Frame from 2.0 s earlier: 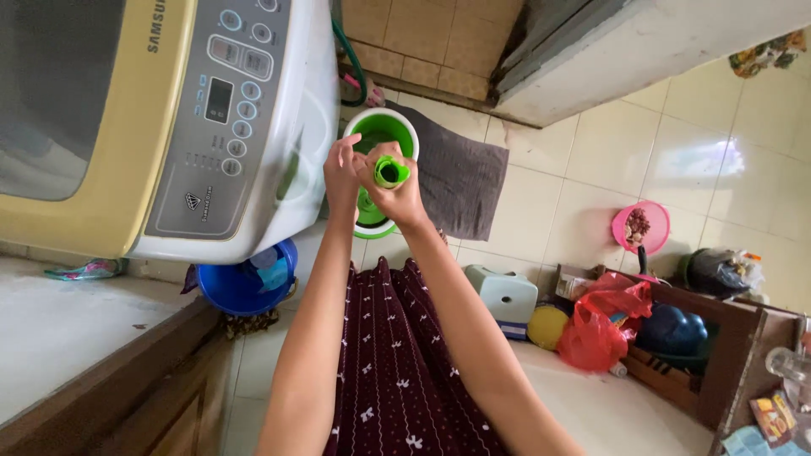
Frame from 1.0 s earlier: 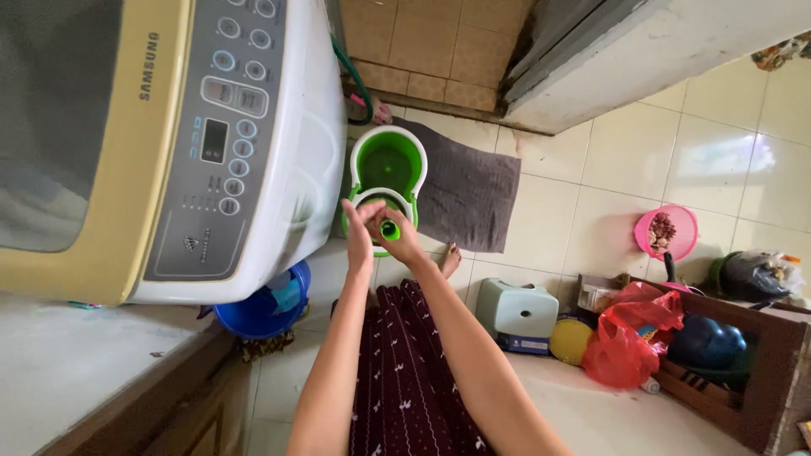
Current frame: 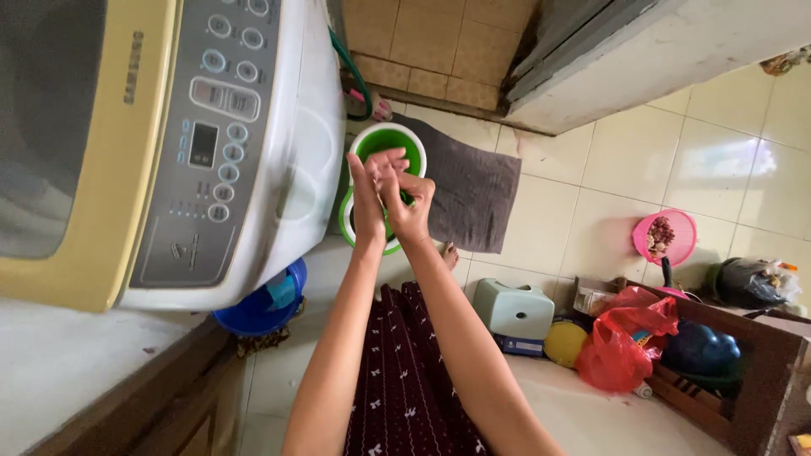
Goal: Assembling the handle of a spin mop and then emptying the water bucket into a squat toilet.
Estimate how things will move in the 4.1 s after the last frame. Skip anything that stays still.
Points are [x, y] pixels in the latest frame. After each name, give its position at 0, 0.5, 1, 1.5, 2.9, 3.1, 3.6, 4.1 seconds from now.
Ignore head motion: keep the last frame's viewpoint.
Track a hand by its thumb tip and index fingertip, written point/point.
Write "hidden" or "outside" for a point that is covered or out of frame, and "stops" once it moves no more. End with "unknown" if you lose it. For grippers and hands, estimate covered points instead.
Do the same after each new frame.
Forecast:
left hand: [347, 160]/[399, 156] [421, 192]/[403, 171] [461, 150]/[424, 103] [435, 196]/[403, 170] [433, 198]/[410, 175] [422, 212]/[402, 188] [411, 209]/[391, 186] [406, 206]/[388, 184]
right hand: [390, 170]/[383, 189] [401, 179]/[395, 193] [412, 140]/[390, 144] [399, 169]/[379, 182] [401, 182]/[394, 191] [392, 197]/[390, 197] [374, 191]/[378, 202] [365, 190]/[377, 204]

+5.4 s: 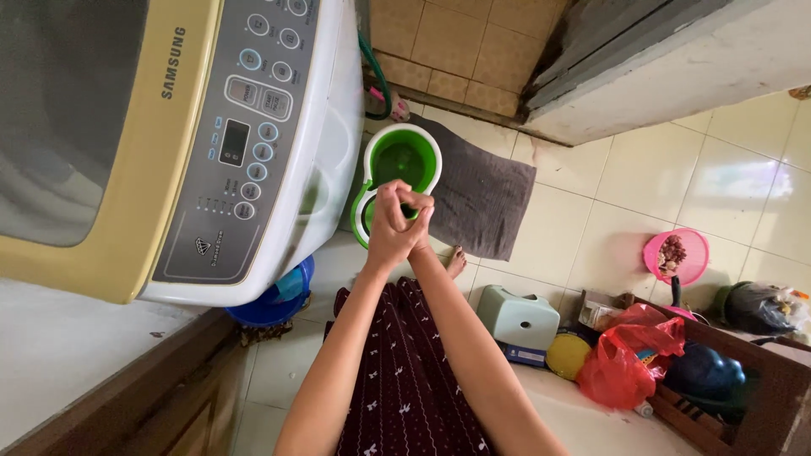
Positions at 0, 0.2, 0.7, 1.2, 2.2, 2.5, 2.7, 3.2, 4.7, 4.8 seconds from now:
green spin mop with metal handle: [400, 212] [394, 218] [387, 220] [378, 225] [384, 223] [394, 208] [406, 202] [390, 201] [444, 139] [472, 125]
left hand: [429, 211]/[405, 187] [413, 218]/[391, 193] [404, 221]/[381, 201] [393, 228]/[370, 205] [402, 223]/[380, 199] [366, 212]/[372, 197] [388, 225]/[381, 212] [415, 221]/[385, 213] [454, 136]/[417, 106] [471, 124]/[445, 91]
right hand: [407, 197]/[384, 193] [377, 206]/[380, 213] [370, 210]/[373, 214] [357, 218]/[362, 222] [365, 214]/[371, 219] [382, 201]/[391, 187] [395, 191]/[409, 169] [382, 200]/[394, 181] [438, 115]/[454, 68] [477, 88]/[505, 31]

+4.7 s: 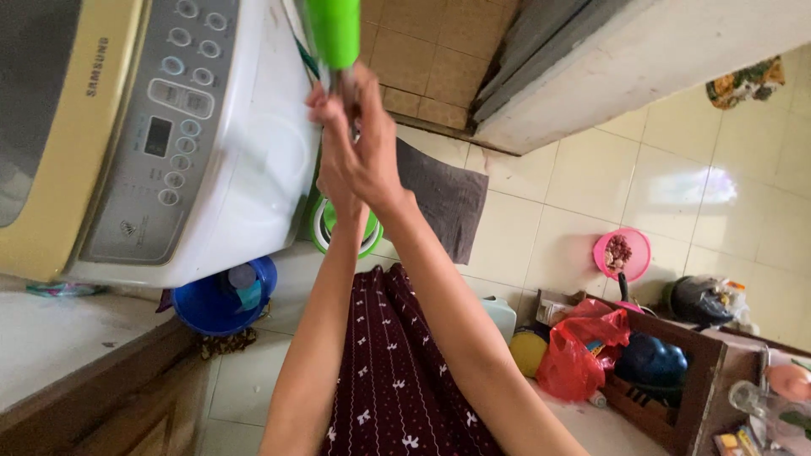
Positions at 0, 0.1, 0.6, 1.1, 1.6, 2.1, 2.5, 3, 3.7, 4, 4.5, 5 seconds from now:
green spin mop with metal handle: [347, 133] [364, 121] [526, 107] [568, 149] [548, 161] [555, 164] [556, 172] [546, 183] [543, 191] [551, 191] stops
left hand: [372, 136]/[337, 110] [384, 125]/[358, 96] [565, 116]/[546, 102] [585, 154]/[582, 138] [562, 146]/[565, 140] [581, 135]/[578, 132] [570, 145]/[568, 138] [566, 151]/[564, 146] [550, 156]/[549, 153] [538, 152]/[536, 149] [450, 167]/[445, 159] [366, 225]/[362, 222]
right hand: [322, 107]/[335, 69] [353, 85]/[374, 40] [625, 41]/[670, 1] [647, 106]/[653, 90] [601, 119]/[609, 119] [597, 123]/[621, 121] [594, 128]/[628, 130] [590, 135]/[613, 133] [583, 151]/[608, 146] [565, 142]/[572, 137] [468, 163]/[466, 156] [382, 220]/[385, 212]

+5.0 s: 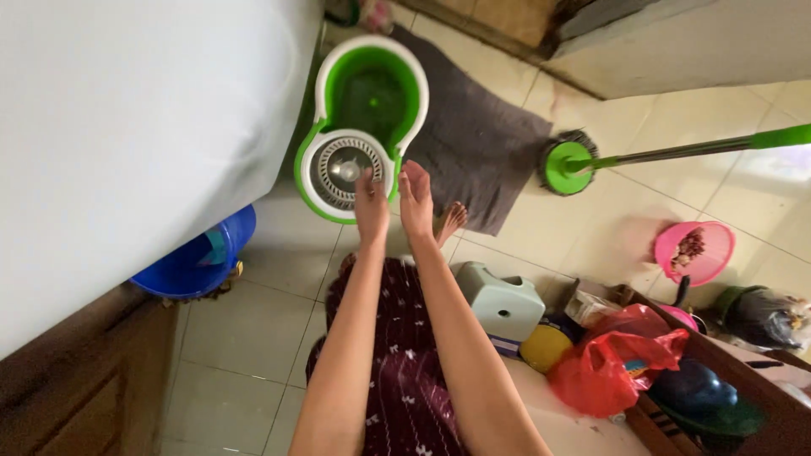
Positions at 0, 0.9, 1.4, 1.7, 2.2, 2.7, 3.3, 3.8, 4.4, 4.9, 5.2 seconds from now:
green and white spin mop bucket: [361, 130] [374, 125] [381, 133] [393, 134] [447, 119] outside outside outside outside outside outside
left hand: [379, 178]/[374, 171] [328, 154]/[304, 133] [335, 167]/[316, 157] [342, 168]/[324, 156] [381, 149]/[355, 136] outside outside outside outside outside outside
right hand: [403, 176]/[407, 163] [395, 175]/[415, 165] [409, 180]/[418, 170] [422, 186]/[431, 175] [483, 172]/[504, 151] [576, 54]/[607, 27] outside outside outside outside outside

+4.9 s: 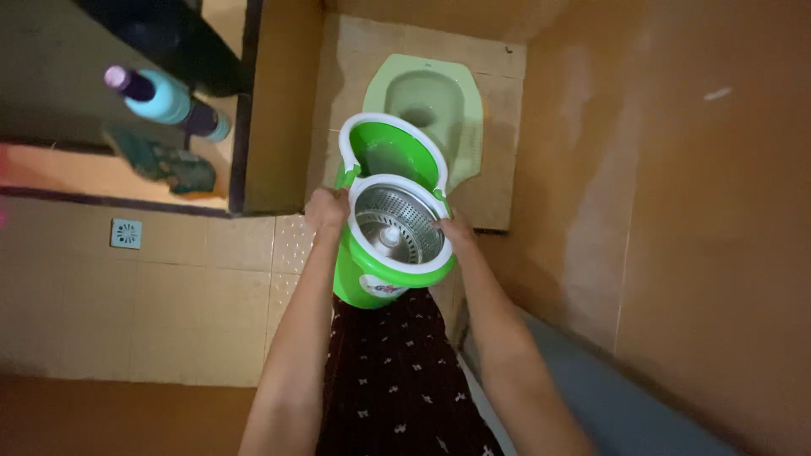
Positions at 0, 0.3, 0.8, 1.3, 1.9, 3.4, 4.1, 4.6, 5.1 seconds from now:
green and white spin mop bucket: [393, 210] [388, 190] [385, 176] [378, 163] [387, 157] [378, 189] [359, 177] [350, 171] [341, 174]
left hand: [348, 189]/[339, 201] [361, 129]/[349, 139] [406, 80]/[389, 93] [434, 64]/[416, 69] [465, 63]/[445, 52] [324, 227]/[305, 210] [305, 236]/[280, 223] [304, 233]/[286, 218] [284, 248]/[264, 236]
right hand: [435, 224]/[442, 210] [429, 188]/[440, 169] [439, 161]/[439, 152] [445, 143]/[441, 144] [442, 139]/[433, 145] [398, 218]/[412, 202] [364, 214]/[378, 201] [350, 205]/[372, 192] [337, 218]/[365, 200]

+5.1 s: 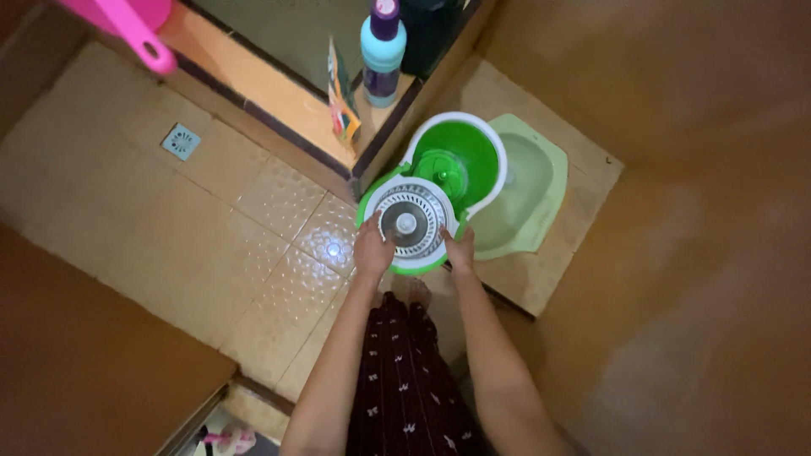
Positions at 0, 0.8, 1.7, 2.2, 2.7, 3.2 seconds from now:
left hand: [390, 231]/[376, 210] [385, 266]/[375, 250] [83, 166]/[104, 152] outside/[30, 4] [168, 120]/[179, 129] [331, 218]/[309, 224]
right hand: [442, 228]/[470, 225] [449, 265]/[442, 249] [183, 144]/[190, 130] outside [216, 93]/[218, 94] [379, 211]/[381, 202]

